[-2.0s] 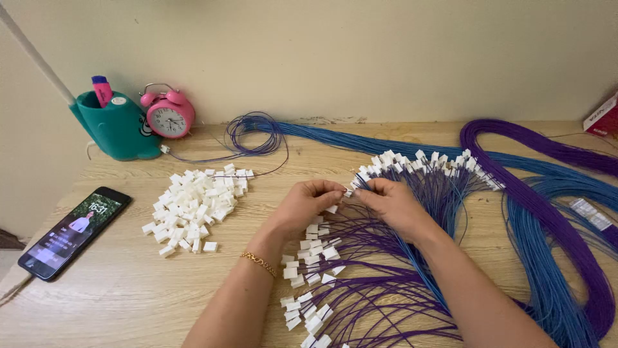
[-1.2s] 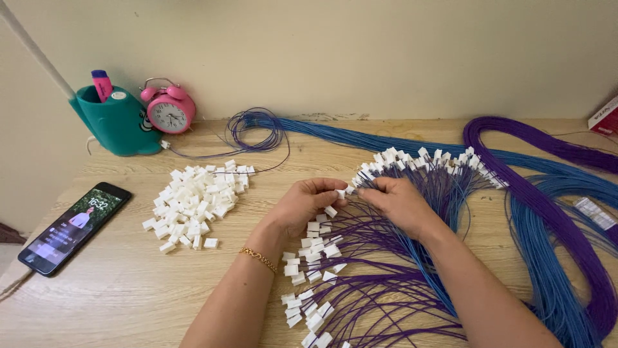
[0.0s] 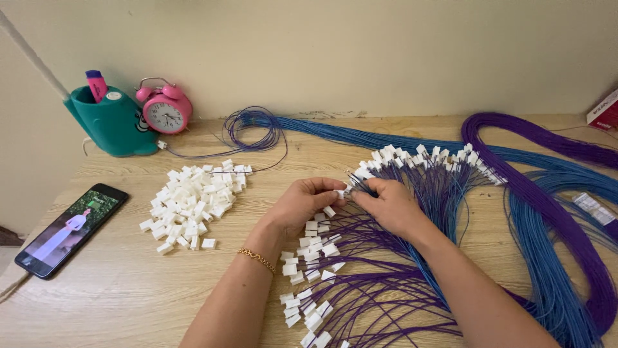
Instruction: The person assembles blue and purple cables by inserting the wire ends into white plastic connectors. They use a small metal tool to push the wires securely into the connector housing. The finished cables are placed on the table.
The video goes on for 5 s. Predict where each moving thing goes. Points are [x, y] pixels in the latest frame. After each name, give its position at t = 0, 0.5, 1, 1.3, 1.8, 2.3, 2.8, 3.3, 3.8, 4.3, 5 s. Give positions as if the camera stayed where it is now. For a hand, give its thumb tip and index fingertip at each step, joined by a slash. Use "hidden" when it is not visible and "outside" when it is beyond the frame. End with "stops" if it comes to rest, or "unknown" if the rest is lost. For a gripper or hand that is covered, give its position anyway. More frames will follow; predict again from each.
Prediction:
bunch of loose blue wires: [419, 261] [419, 263] [418, 266] [366, 190] [362, 189] [351, 191] [416, 263] stops
white connector on purple wire: [329, 212] [329, 212] [329, 211] [329, 211] [329, 211] hidden hidden hidden hidden hidden [335, 190]
left hand: [337, 201]/[343, 191] [338, 199]/[343, 190] [338, 198]/[343, 189] [337, 197]/[342, 187] [340, 196]/[344, 186] [338, 186]/[339, 177] [334, 194]/[336, 175] [347, 193]/[345, 187] [345, 190]/[344, 188] [334, 194]/[335, 178] [331, 180]/[337, 182]
right hand: [351, 196]/[361, 206] [351, 197]/[361, 204] [352, 192]/[363, 205] [351, 193]/[361, 204] [352, 192]/[359, 198] [345, 200]/[347, 197] [358, 193]/[355, 195] [353, 197]/[352, 199] [352, 191]/[353, 194] [359, 187]/[359, 195] [356, 190]/[357, 199]

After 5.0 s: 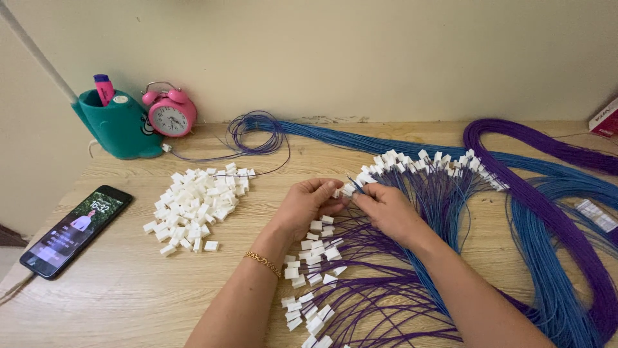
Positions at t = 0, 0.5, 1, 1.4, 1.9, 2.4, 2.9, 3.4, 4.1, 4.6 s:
bunch of loose blue wires: [418, 266] [418, 268] [418, 271] [418, 271] [417, 271] [419, 273] [420, 270] [422, 269] [451, 283] [445, 278]
bundle of blue and purple cables with white connectors: [433, 183] [433, 183] [433, 183] [433, 183] [433, 183] [433, 183] [433, 183] [433, 183] [449, 177] [446, 181]
white connector on purple wire: [337, 193] [338, 194] [339, 195] [342, 195] [347, 191] [349, 189] [354, 193] [354, 193] hidden hidden
left hand: [333, 184]/[339, 185] [338, 183]/[342, 186] [340, 185]/[343, 187] [342, 186]/[344, 188] [345, 188]/[347, 187] [345, 184]/[347, 185] [329, 186]/[333, 181] [339, 209]/[328, 201] [343, 225]/[338, 214] [338, 230]/[334, 217]
right hand: [358, 194]/[359, 202] [357, 195]/[361, 206] [353, 197]/[357, 204] [352, 196]/[355, 202] [355, 195]/[355, 201] [354, 182]/[351, 183] [361, 198]/[360, 197] [374, 189]/[370, 189] [407, 191]/[411, 191] [394, 190]/[398, 187]

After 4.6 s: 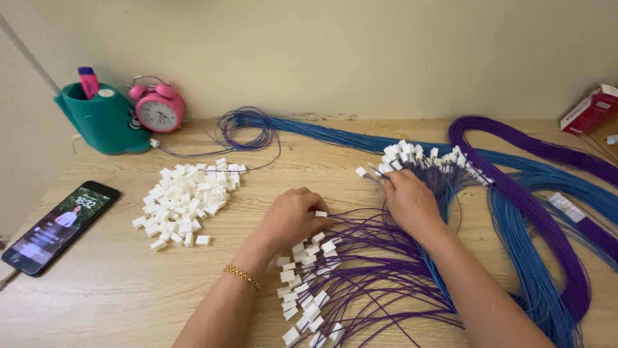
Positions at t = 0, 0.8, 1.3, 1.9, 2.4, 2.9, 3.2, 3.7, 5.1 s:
bunch of loose blue wires: [431, 267] [352, 194] [346, 199] [357, 190] [360, 188] [363, 186] [364, 186] [375, 178] [364, 188]
white connector on purple wire: [321, 214] [327, 197] [319, 202] [328, 199] [328, 200] [330, 203] [329, 206] [340, 194] [334, 193]
left hand: [329, 223]/[325, 210] [334, 209]/[338, 197] [334, 207]/[336, 201] [327, 200]/[333, 194] [324, 197]/[332, 192] [329, 200]/[332, 194] [334, 215]/[337, 203] [332, 212]/[337, 198] [331, 192]/[335, 191]
right hand: [382, 184]/[386, 181] [348, 203]/[348, 207] [344, 206]/[343, 207] [350, 201]/[350, 198] [352, 197]/[350, 200] [356, 192]/[354, 195] [357, 193]/[355, 196] [369, 187]/[366, 187] [356, 192]/[360, 194]

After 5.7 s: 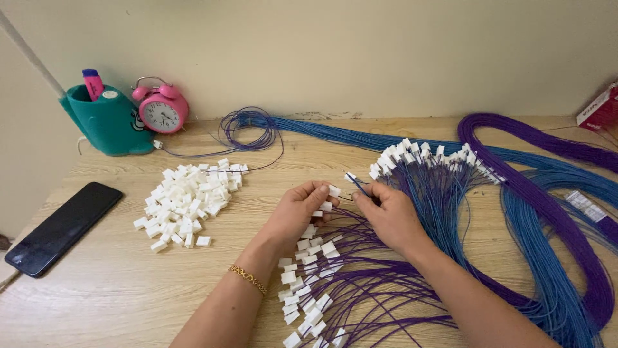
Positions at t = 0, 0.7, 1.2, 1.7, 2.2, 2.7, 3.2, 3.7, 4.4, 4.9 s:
bunch of loose blue wires: [365, 190] [362, 194] [361, 194] [360, 195] [358, 193] [356, 194] [373, 175] [356, 185] [345, 189] [358, 186]
white connector on purple wire: [334, 191] [335, 192] [332, 191] [331, 191] [334, 193] [337, 194] [361, 165] [364, 175] stops
white connector on purple wire: [326, 206] [326, 207] [325, 207] [325, 207] [326, 207] [328, 208] [323, 198] [338, 196] [335, 197] [332, 197]
left hand: [329, 186]/[336, 190] [331, 186]/[337, 191] [327, 184]/[337, 191] [327, 183]/[337, 192] [330, 183]/[338, 194] [333, 186]/[339, 194] [334, 203]/[334, 191] [333, 195]/[339, 186] [335, 195]/[338, 192] [332, 199]/[337, 190]
right hand: [353, 197]/[354, 200] [351, 195]/[352, 201] [350, 200]/[353, 205] [351, 200]/[353, 205] [348, 199]/[350, 203] [345, 195]/[346, 201] [369, 183]/[372, 192] [350, 198]/[353, 193] [343, 201]/[344, 200] [347, 198]/[348, 200]

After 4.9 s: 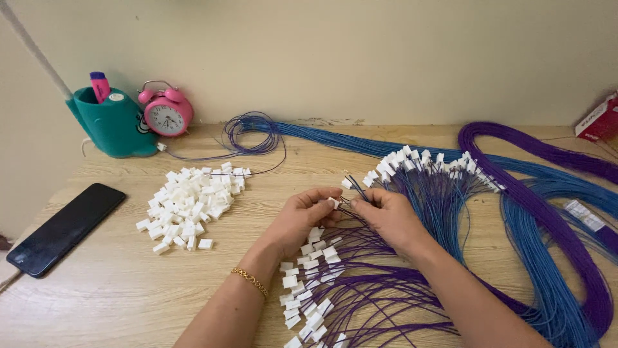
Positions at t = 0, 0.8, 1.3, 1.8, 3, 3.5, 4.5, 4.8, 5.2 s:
bunch of loose blue wires: [360, 191] [363, 195] [363, 198] [363, 197] [359, 198] [362, 195] [357, 188] [345, 199] [364, 192]

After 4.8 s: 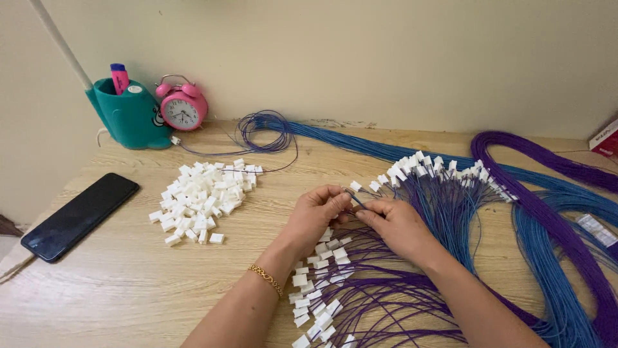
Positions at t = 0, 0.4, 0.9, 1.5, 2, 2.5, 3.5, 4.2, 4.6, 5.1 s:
bunch of loose blue wires: [357, 201] [377, 194] [382, 198] [380, 200] [388, 198] [390, 194] [376, 197] [355, 201] stops
left hand: [348, 195]/[349, 194] [347, 198]/[348, 193] [340, 203]/[346, 196] [341, 203]/[346, 192] [342, 203]/[347, 192] [338, 193]/[347, 192] [343, 194]/[351, 197] [340, 195]/[330, 185] [342, 197]/[344, 194] [345, 199]/[347, 199]
right hand: [356, 212]/[355, 210] [364, 203]/[364, 200] [368, 207]/[368, 202] [366, 209]/[364, 207] [371, 208]/[372, 206] [374, 205]/[377, 201] [363, 205]/[366, 204] [356, 208]/[352, 196] [365, 202]/[359, 202] [366, 199]/[360, 201]

